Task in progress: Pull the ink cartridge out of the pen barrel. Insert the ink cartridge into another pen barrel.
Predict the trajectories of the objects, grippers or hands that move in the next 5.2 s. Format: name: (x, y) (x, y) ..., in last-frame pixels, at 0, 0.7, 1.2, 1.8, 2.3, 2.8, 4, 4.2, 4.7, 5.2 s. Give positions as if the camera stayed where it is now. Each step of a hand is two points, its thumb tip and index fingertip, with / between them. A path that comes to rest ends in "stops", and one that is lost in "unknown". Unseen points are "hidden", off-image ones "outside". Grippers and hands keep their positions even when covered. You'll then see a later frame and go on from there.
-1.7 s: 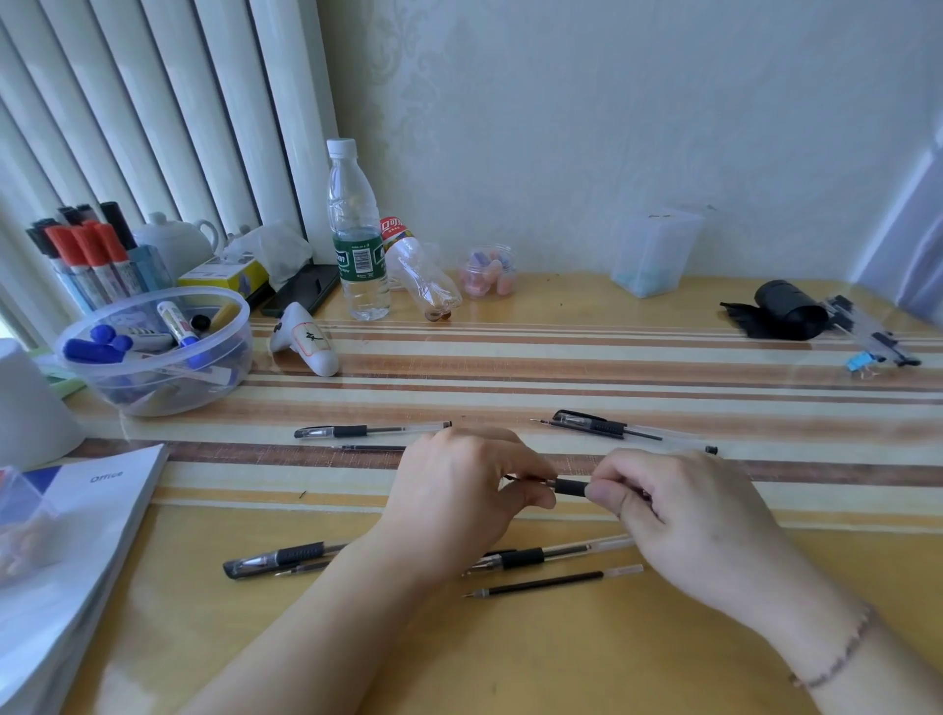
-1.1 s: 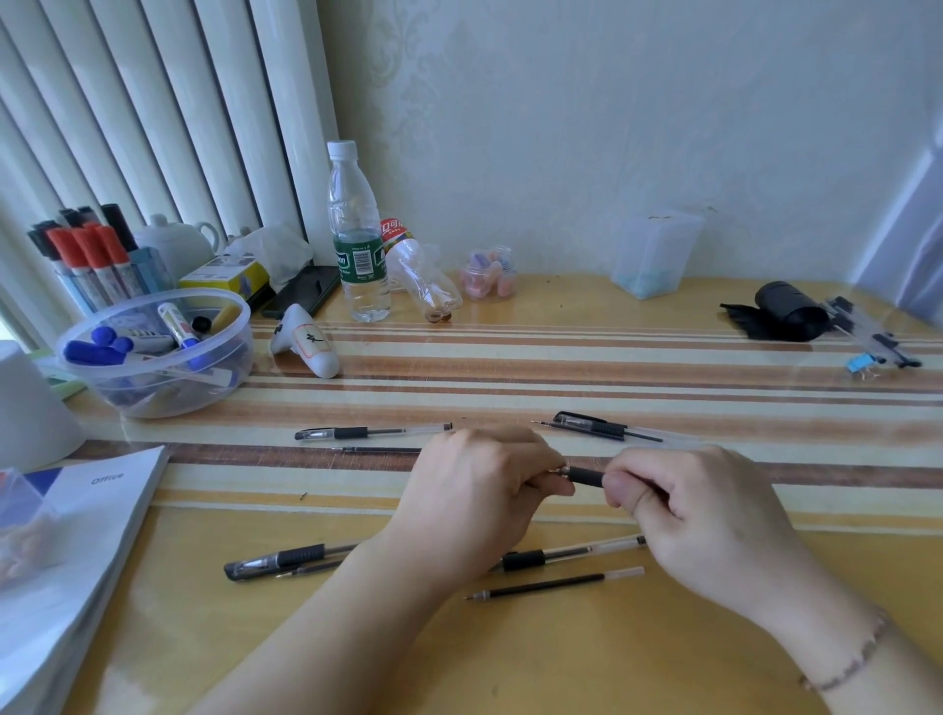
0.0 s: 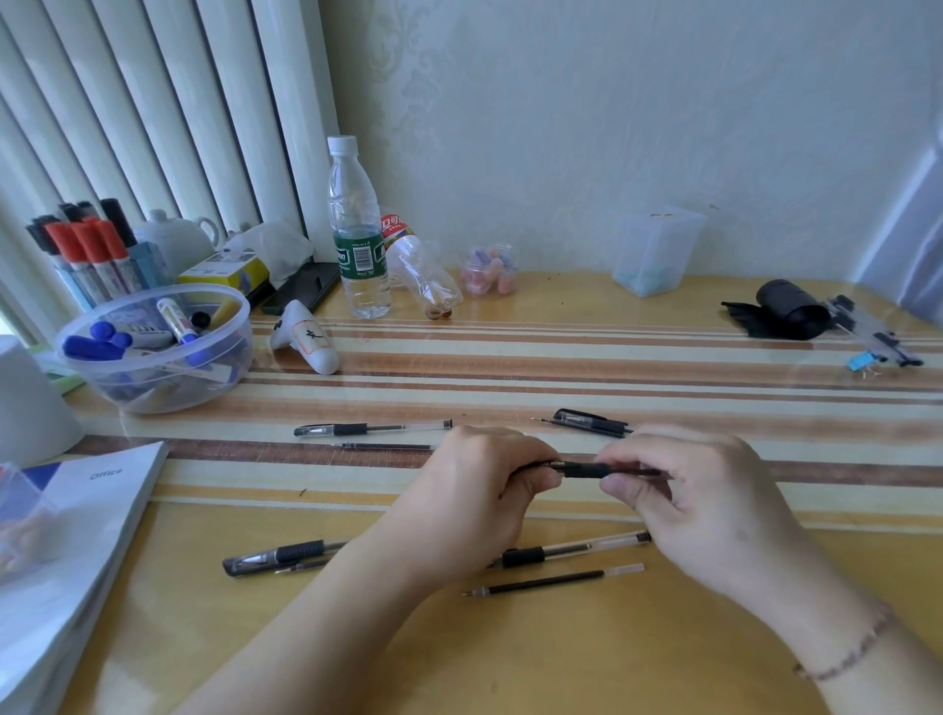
clear gel pen with black grip: (619, 472) (645, 485) stops
clear gel pen with black grip: (616, 427) (616, 427) (616, 427) (616, 427) (616, 427) (616, 427) (616, 427) (639, 437) (565, 447) (582, 458)
clear gel pen with black grip: (327, 548) (327, 548) (388, 491) (418, 494) stops
black ink cartridge: hidden hidden hidden (574, 425) (619, 439) (624, 449) (635, 491) stops
left hand: (552, 461)/(554, 476) (378, 595)/(403, 515) (399, 491)/(420, 478) (448, 470)/(453, 452) (449, 469)/(454, 450) (449, 468)/(454, 453) (452, 466)/(457, 450) (453, 469)/(458, 453) (542, 453)/(531, 458) (554, 463)/(529, 470)
right hand: (603, 483)/(598, 476) (634, 475)/(628, 468) (688, 420)/(676, 415) (666, 435)/(661, 436) (658, 445)/(650, 449) (649, 451)/(653, 459) (665, 442)/(666, 424) (661, 442)/(658, 439) (597, 440)/(583, 436) (597, 453)/(584, 465)

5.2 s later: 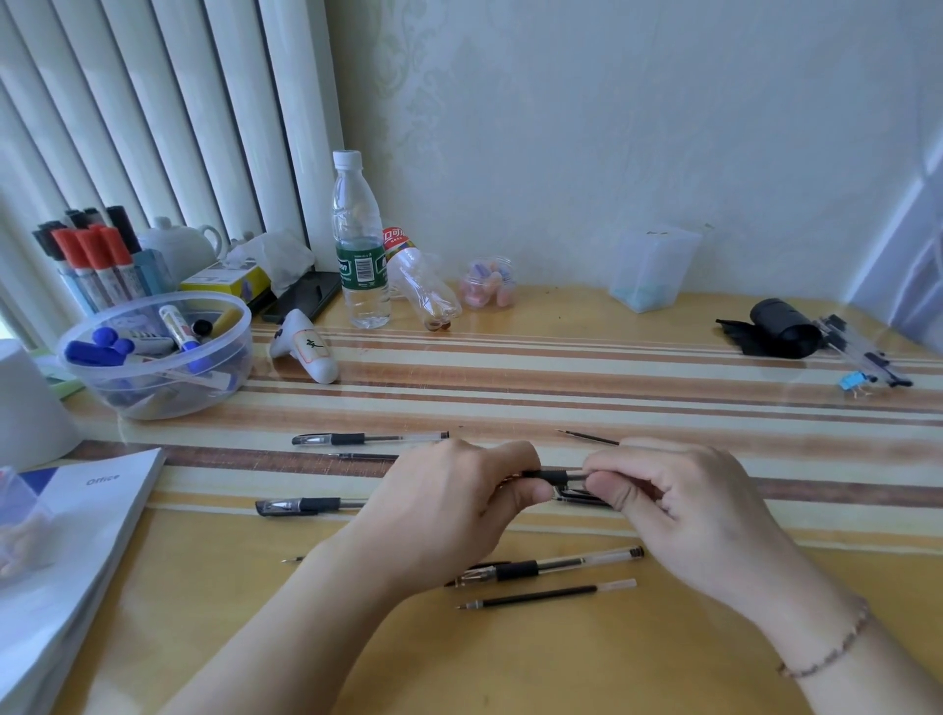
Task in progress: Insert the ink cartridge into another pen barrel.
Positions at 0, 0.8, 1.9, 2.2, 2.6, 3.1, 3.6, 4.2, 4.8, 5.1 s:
clear gel pen with black grip: (575, 476) (577, 474) (715, 441) (711, 450) (704, 451) (682, 459) stops
nearly empty ink cartridge: (611, 442) (611, 442) (611, 442) (630, 443) (613, 437) (567, 446) (566, 445) (573, 439) (565, 440) (551, 444)
black ink cartridge: hidden hidden (506, 419) (524, 453) (534, 455) stops
left hand: (549, 477)/(524, 483) (524, 442)/(481, 494) (445, 408)/(449, 444) (471, 436)/(468, 460) (477, 445)/(474, 436) (513, 449)/(516, 443) (514, 447)/(515, 438) (526, 452)/(513, 436) (522, 447)/(511, 441) (510, 440)/(506, 449)
right hand: (592, 468)/(579, 480) (568, 493)/(588, 467) (672, 458)/(684, 468) (679, 451)/(686, 463) (664, 450)/(661, 453) (647, 458)/(633, 460) (640, 452)/(632, 456) (640, 451)/(638, 454) (642, 443)/(632, 439) (618, 443)/(610, 416)

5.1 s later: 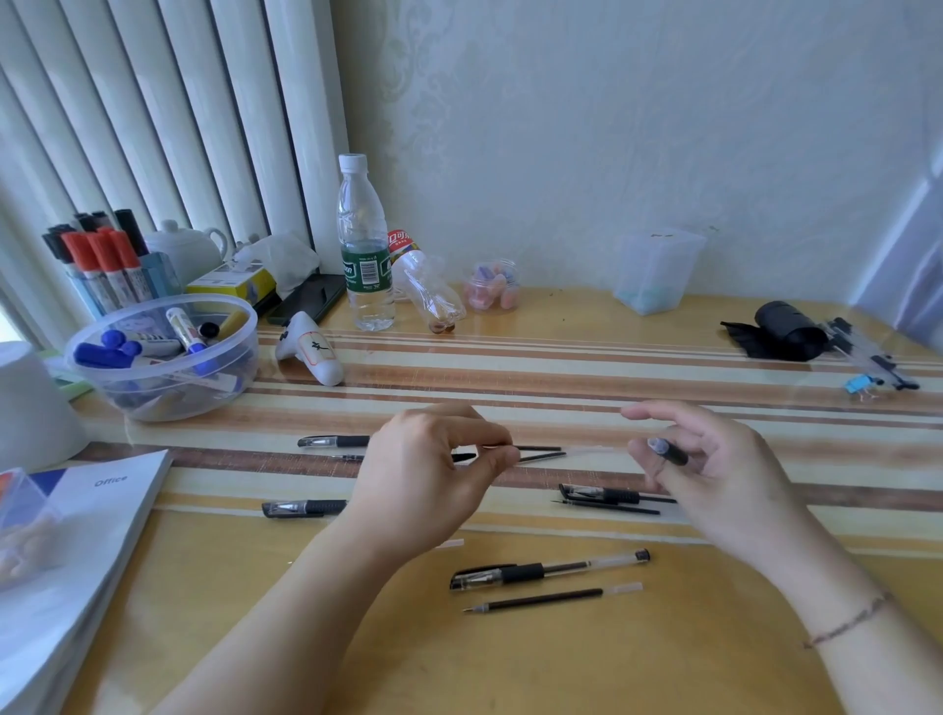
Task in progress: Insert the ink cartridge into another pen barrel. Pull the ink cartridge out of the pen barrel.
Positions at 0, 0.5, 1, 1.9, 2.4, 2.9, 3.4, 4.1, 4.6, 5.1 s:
clear gel pen with black grip: (688, 461) (695, 428) (689, 435) (590, 473) (602, 475) (605, 457) (611, 457) (613, 458) (671, 448) (632, 439)
nearly empty ink cartridge: (560, 448) (549, 418) (549, 430) hidden hidden hidden hidden hidden hidden hidden
black ink cartridge: (541, 457) (541, 457) (541, 457) (541, 457) (541, 457) (541, 457) (541, 457) (541, 457) (538, 459) (576, 427)
left hand: (516, 443)/(512, 452) (498, 420)/(498, 432) (495, 432)/(497, 444) (547, 465)/(536, 459) (546, 466)/(540, 481) (499, 453)/(520, 425) (509, 444)/(531, 435) (560, 481)/(554, 429) (485, 449)/(490, 452) (529, 437)/(516, 424)
right hand: (624, 446)/(616, 419) (659, 431)/(633, 411) (654, 439)/(626, 421) (600, 472)/(590, 409) (641, 480)/(572, 444) (617, 468)/(602, 459) (623, 466)/(609, 458) (626, 465)/(607, 444) (675, 454)/(671, 450) (636, 443)/(626, 444)

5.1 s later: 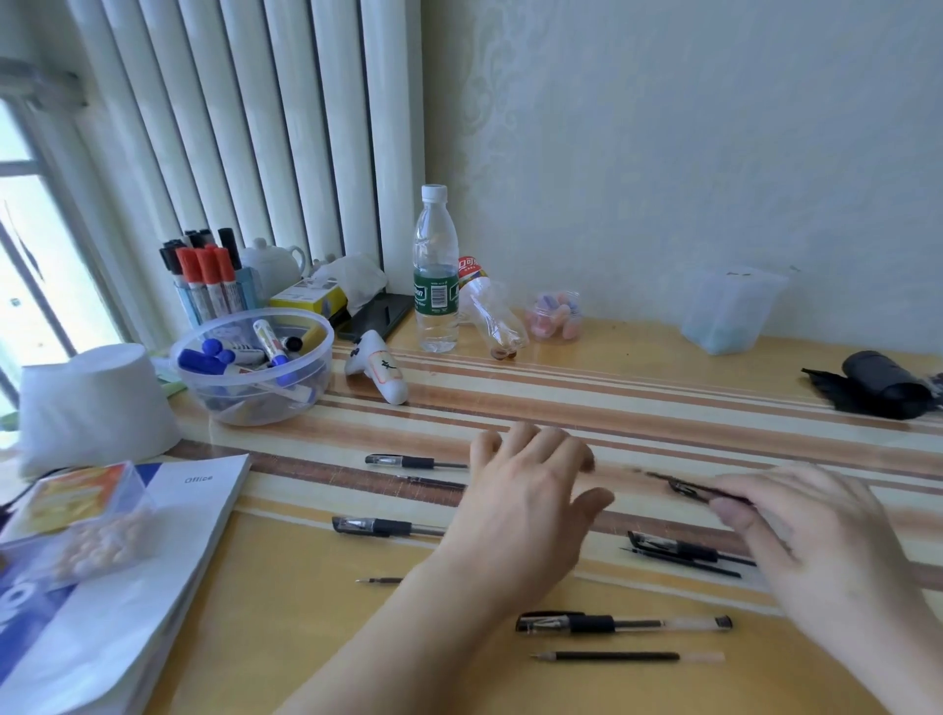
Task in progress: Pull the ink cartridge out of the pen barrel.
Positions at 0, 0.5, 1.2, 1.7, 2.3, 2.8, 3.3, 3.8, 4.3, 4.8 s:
clear gel pen with black grip: (737, 501) (751, 511) (763, 515) stops
clear gel pen with black grip: (439, 464) (451, 478) (600, 516) (708, 450) (669, 539) (654, 550) (762, 513) (737, 513) (672, 552) (692, 549)
black ink cartridge: (663, 478) (749, 519) stops
partly used ink cartridge: (446, 485) (466, 488) (503, 449) (540, 412) (647, 480) (671, 519) (586, 449) (562, 422) (648, 491) (634, 482)
left hand: (605, 481)/(590, 465) (451, 466)/(450, 460) (558, 495)/(580, 505) (475, 443)/(536, 416) (636, 535)/(611, 538) (632, 547)/(611, 556) (571, 473)/(593, 443) (530, 444)/(578, 403) (647, 544)/(619, 549) (646, 526)/(595, 536)
right hand: (721, 499)/(707, 497) (743, 530)/(735, 510) (663, 526)/(644, 486) (749, 493)/(734, 493) (664, 536)/(648, 536) (660, 555)/(626, 559) (712, 526)/(721, 530) (706, 512)/(686, 517) (676, 543)/(640, 541) (689, 534)/(657, 524)

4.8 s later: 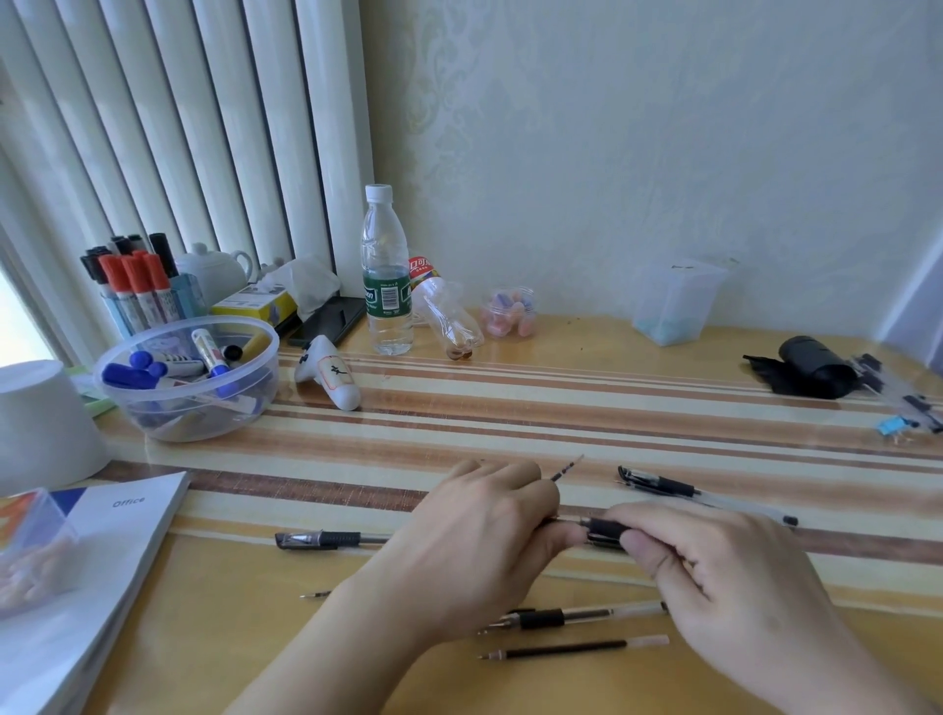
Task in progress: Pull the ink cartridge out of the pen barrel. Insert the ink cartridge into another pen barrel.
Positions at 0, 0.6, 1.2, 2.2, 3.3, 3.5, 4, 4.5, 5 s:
clear gel pen with black grip: (626, 537) (613, 549) (620, 520) (637, 522) (502, 468) (474, 493) (534, 444) (578, 458) hidden
partly used ink cartridge: (560, 475) (575, 491) (550, 466) (530, 460) (348, 342) (364, 345) (486, 413) (501, 427) (447, 414)
black ink cartridge: hidden hidden hidden (559, 509) (429, 477) (409, 504) (417, 504) (429, 503) (429, 503)
left hand: (586, 517)/(540, 531) (587, 536)/(572, 542) (566, 509)/(544, 530) (535, 496)/(539, 508) (358, 367)/(391, 371) (374, 371)/(401, 388) (483, 439)/(496, 475) (521, 434)/(547, 444) (402, 381)/(418, 394)
right hand: (628, 521)/(598, 514) (610, 529)/(609, 561) (599, 527)/(595, 512) (616, 551)/(645, 546) (454, 468)/(469, 475) (429, 496)/(446, 495) (470, 425)/(468, 450) (510, 447)/(548, 449) (512, 446)/(477, 463)

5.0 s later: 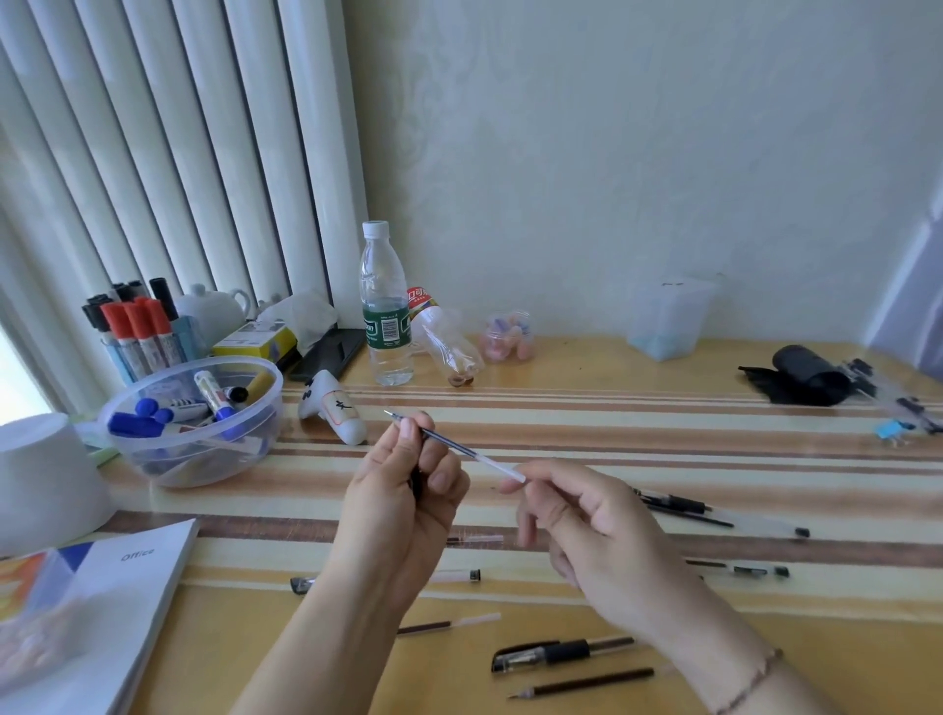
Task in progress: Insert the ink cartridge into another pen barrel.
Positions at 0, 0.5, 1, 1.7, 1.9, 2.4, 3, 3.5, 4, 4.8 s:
clear gel pen with black grip: hidden hidden hidden (564, 507) (557, 506) (563, 507) (577, 503) (570, 511) (557, 499) (566, 480)
partly used ink cartridge: (460, 448) (461, 454) (457, 447) (544, 439) (526, 453) hidden hidden hidden hidden hidden
left hand: (412, 417)/(429, 429) (417, 417)/(434, 430) (423, 404)/(442, 428) (484, 433)/(492, 444) (477, 438)/(494, 451) (488, 437)/(501, 456) (501, 449)/(491, 477) (522, 473)/(510, 478) (514, 466)/(501, 475) (492, 495)/(509, 444)
right hand: (527, 477)/(494, 496) (526, 496)/(501, 509) (515, 501)/(498, 518) (540, 483)/(542, 425) (533, 498)/(532, 468) (528, 503)/(530, 483) (538, 503)/(519, 478) (533, 513)/(526, 452) (530, 501)/(524, 452) (556, 479)/(560, 492)

